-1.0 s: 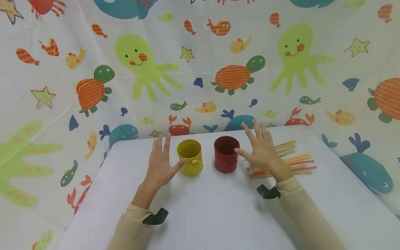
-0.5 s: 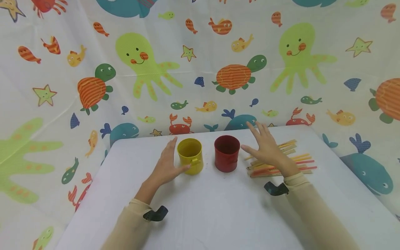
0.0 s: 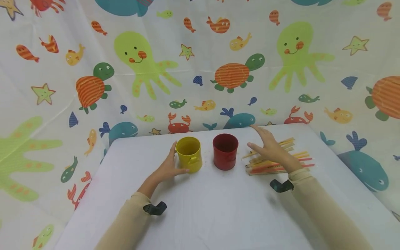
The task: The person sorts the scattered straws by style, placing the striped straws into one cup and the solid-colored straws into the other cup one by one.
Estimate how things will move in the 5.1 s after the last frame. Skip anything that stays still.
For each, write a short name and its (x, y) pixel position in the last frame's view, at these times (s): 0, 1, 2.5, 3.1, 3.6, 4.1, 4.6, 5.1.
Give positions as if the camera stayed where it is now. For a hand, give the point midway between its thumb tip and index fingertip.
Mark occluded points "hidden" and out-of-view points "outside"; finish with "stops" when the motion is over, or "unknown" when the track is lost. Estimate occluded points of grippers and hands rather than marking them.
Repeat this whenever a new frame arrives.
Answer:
yellow plastic straw: (267, 149) (267, 149) (265, 148) (263, 146) (266, 144) (264, 147) (263, 137) (249, 110)
right hand: (247, 135) (263, 144) (264, 151) (264, 148) (265, 145) (263, 149) (261, 139) (248, 113)

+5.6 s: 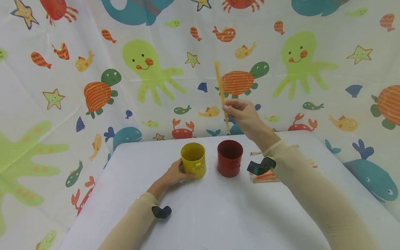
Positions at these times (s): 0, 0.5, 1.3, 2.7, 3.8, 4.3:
yellow plastic straw: (223, 98) (194, 119) (192, 136) (185, 139) stops
right hand: (222, 106) (191, 126) (189, 140) (245, 152) (278, 166) (279, 168)

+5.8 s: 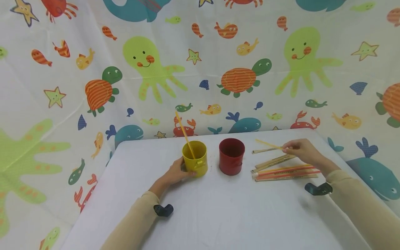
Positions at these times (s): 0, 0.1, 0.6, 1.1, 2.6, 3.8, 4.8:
yellow plastic straw: (282, 149) (280, 147) (269, 137) (257, 134) (218, 118) (190, 126) (179, 137)
right hand: (279, 150) (277, 148) (266, 140) (253, 136) (213, 119) (185, 127) (179, 142)

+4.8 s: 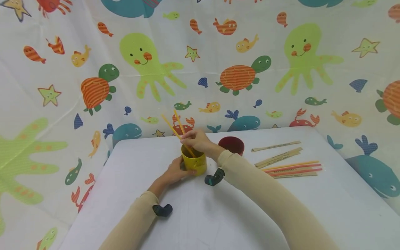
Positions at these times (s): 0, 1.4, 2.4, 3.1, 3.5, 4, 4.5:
right hand: (177, 141) (184, 136) (215, 148) (256, 152) (273, 154) (278, 160) (283, 166)

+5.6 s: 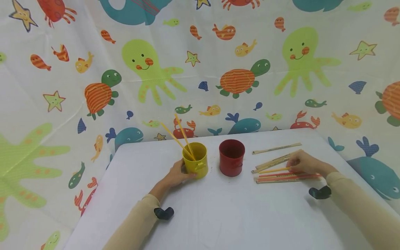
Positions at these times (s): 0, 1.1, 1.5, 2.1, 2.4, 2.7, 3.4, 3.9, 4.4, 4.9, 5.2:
orange-yellow plastic straw: (289, 168) (282, 147) (275, 143) (258, 136) (250, 131) (239, 124) (216, 114) (205, 115) (195, 127) (194, 131) (194, 131)
right hand: (285, 170) (276, 146) (268, 145) (254, 139) (247, 137) (235, 131) (211, 118) (200, 118) (192, 129) (191, 133) (190, 133)

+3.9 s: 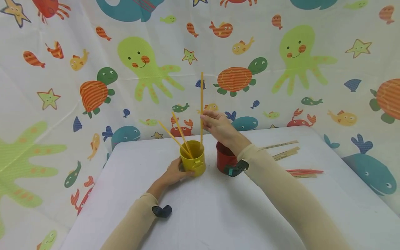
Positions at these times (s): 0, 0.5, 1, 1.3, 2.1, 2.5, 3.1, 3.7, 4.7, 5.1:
orange-yellow plastic straw: (202, 112) (192, 125) (192, 129) (191, 129) (185, 136) stops
right hand: (197, 116) (189, 127) (188, 131) (187, 131) (195, 126) (202, 125) (218, 126) (243, 140) (276, 162) (279, 170)

